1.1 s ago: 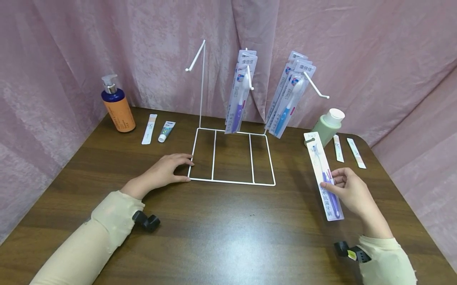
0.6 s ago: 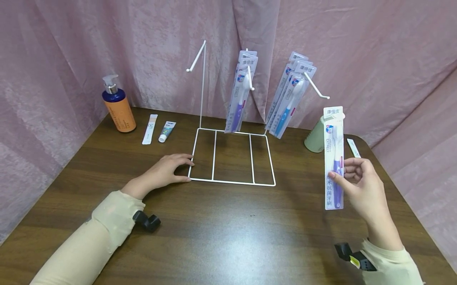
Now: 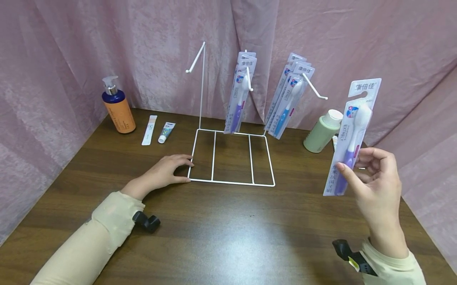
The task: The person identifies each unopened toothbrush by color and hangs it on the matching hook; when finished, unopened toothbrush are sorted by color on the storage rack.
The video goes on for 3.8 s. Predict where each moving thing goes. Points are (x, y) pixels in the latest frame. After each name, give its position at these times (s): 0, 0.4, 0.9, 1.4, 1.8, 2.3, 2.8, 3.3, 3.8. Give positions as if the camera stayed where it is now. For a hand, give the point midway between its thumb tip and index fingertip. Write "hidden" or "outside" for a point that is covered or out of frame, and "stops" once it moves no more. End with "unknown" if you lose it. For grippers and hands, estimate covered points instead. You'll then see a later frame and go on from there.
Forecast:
purple toothbrush in blister pack: (351, 139) (330, 131) (282, 128) (262, 127) (258, 124) (253, 117) (249, 111) (245, 106) (241, 103)
right hand: (346, 159) (325, 153) (286, 148) (267, 144) (262, 140) (256, 131) (251, 123) (245, 119) (242, 117)

